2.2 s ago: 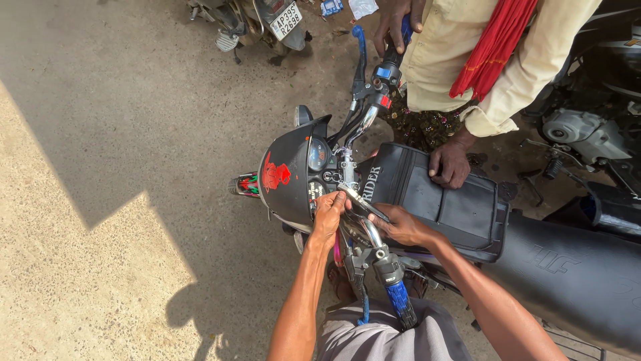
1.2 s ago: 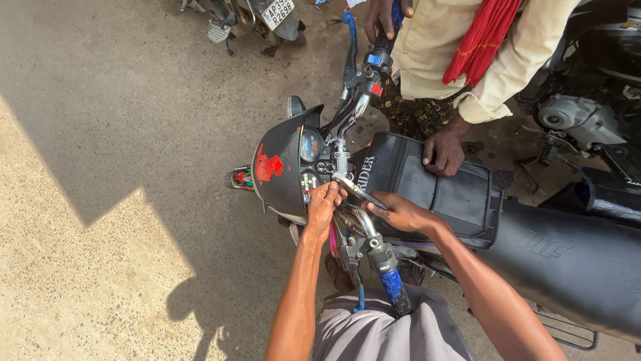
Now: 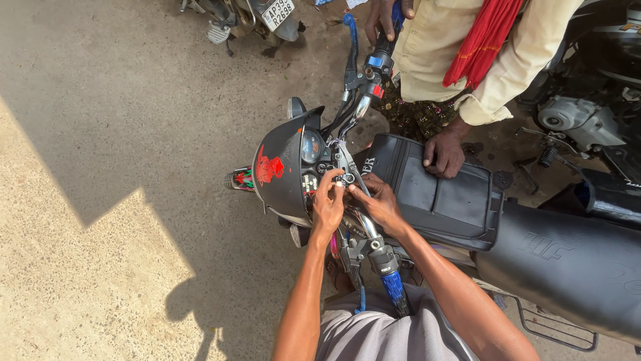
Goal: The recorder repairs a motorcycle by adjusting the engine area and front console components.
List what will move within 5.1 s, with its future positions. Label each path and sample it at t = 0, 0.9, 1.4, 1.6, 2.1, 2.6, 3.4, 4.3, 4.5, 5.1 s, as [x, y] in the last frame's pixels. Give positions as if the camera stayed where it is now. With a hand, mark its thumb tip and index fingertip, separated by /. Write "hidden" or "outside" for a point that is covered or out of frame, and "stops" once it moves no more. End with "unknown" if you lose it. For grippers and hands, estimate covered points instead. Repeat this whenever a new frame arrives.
metal pliers: [350, 168] [354, 167] [364, 183] [369, 191] [355, 192] [357, 193] stops
left hand: [343, 185]/[340, 173] [342, 189]/[343, 181] [339, 184]/[340, 182] [338, 183]/[338, 182] [342, 187]/[342, 188] [346, 189]/[343, 188] [344, 184]/[348, 192] [344, 192]/[344, 196] stops
right hand: [350, 188]/[348, 188] [355, 186]/[355, 181] [371, 203]/[365, 193] [378, 210]/[373, 202] [365, 210]/[364, 197] [371, 213]/[368, 201] [364, 212]/[360, 209] [364, 211]/[366, 200] [366, 215]/[366, 201] [365, 212]/[368, 210]

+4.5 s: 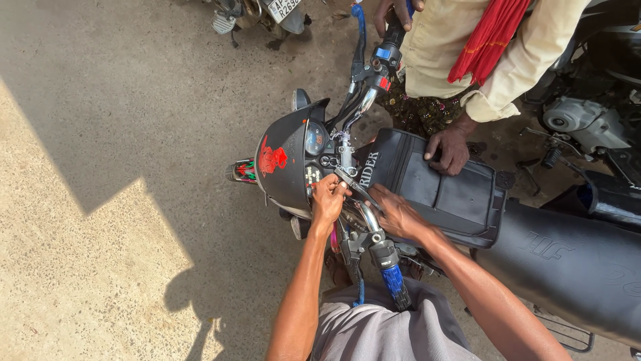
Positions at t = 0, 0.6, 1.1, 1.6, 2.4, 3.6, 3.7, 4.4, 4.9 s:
metal pliers: [357, 188] [359, 188] [361, 187] [366, 189] [366, 192] [367, 189] [366, 187] outside [631, 298]
right hand: [368, 207]/[368, 193] [367, 203]/[370, 202] [370, 201]/[364, 208] [372, 198]/[371, 212] [378, 195]/[374, 208] [381, 189]/[375, 203] [377, 193]/[370, 206] [609, 284]/[614, 296] [583, 252]/[605, 252]

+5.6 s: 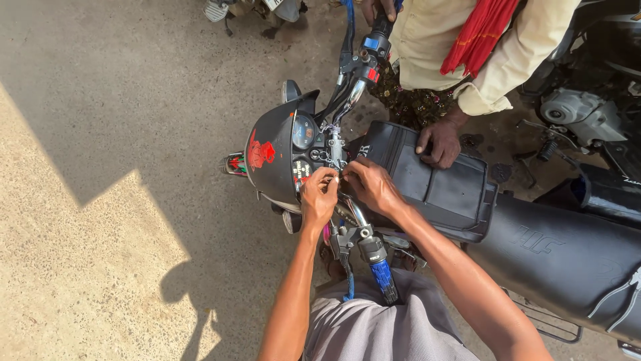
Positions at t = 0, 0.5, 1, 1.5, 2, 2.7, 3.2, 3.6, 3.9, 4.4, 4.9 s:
right hand: [348, 180]/[346, 173] [350, 181]/[341, 172] [352, 183]/[344, 174] [355, 181]/[344, 175] [353, 183]/[341, 176] [337, 182]/[340, 182] [345, 180]/[344, 183] [340, 182]/[339, 184] [340, 187]/[340, 182] [347, 189]/[337, 177] [367, 186]/[346, 178]

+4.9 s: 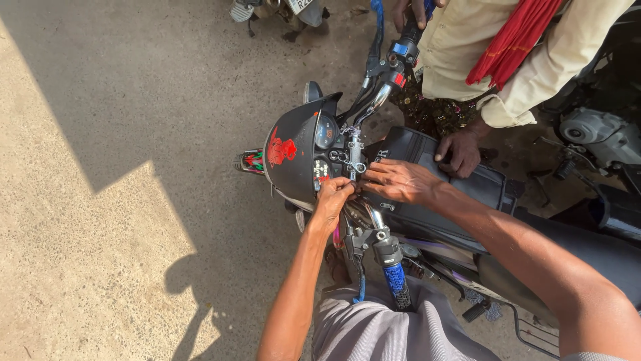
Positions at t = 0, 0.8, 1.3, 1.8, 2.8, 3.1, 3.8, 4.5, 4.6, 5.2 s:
left hand: [353, 185]/[358, 186] [358, 186]/[359, 191] [357, 189]/[360, 189] [358, 179]/[356, 180] [366, 189]/[366, 184] [368, 190]/[363, 188] [366, 193]/[360, 194] [375, 191]/[368, 187] stops
right hand: [384, 190]/[364, 180] [366, 185]/[362, 178] [362, 179]/[361, 176] [366, 178]/[367, 172] [368, 183]/[371, 182] [373, 189]/[370, 180] [433, 70]/[408, 35] [419, 67]/[399, 40] stops

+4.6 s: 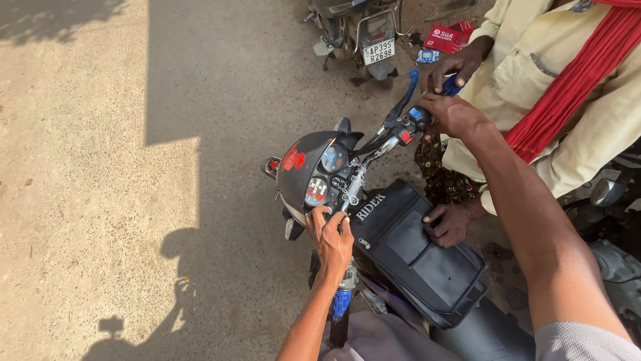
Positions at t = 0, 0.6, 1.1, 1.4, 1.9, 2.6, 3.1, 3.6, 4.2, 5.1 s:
left hand: [347, 220]/[344, 214] [348, 220]/[345, 216] [348, 221]/[346, 215] [347, 220]/[345, 214] [347, 219]/[344, 212] [345, 220]/[341, 210] [342, 216]/[341, 210] [352, 227]/[333, 206] [335, 311]/[308, 300] [331, 310]/[304, 295]
right hand: [430, 135]/[419, 108] [429, 135]/[419, 107] [431, 140]/[422, 108] [433, 134]/[440, 127] [433, 136]/[420, 101] [428, 141]/[422, 106] [434, 148]/[431, 116] [434, 145]/[426, 112] [433, 146]/[424, 115] [434, 153]/[433, 120]

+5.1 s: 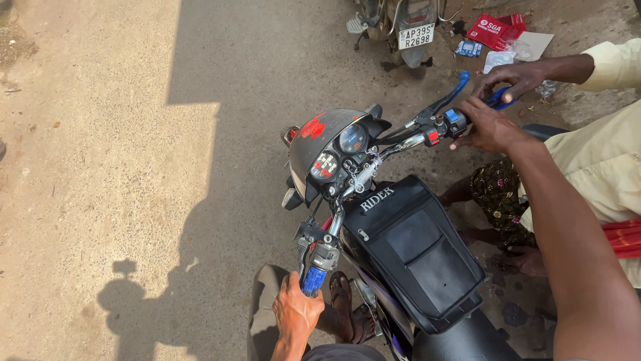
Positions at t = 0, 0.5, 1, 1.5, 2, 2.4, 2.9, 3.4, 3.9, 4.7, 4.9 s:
left hand: [318, 291]/[294, 272] [301, 277]/[283, 264] [301, 282]/[285, 271] [304, 284]/[288, 272] [303, 285]/[284, 269] [303, 285]/[281, 264] [302, 284]/[283, 268] [303, 285]/[282, 265] [303, 285]/[282, 265] [295, 277]/[286, 275] [310, 281]/[290, 267]
right hand: [452, 149]/[457, 113] [458, 157]/[460, 119] [459, 156]/[459, 116] [459, 157]/[459, 119] [457, 157]/[456, 120] [451, 153]/[454, 120] [455, 116]/[457, 118] [453, 114]/[458, 124] [453, 159]/[455, 120] [458, 158]/[458, 117] [461, 155]/[465, 119]

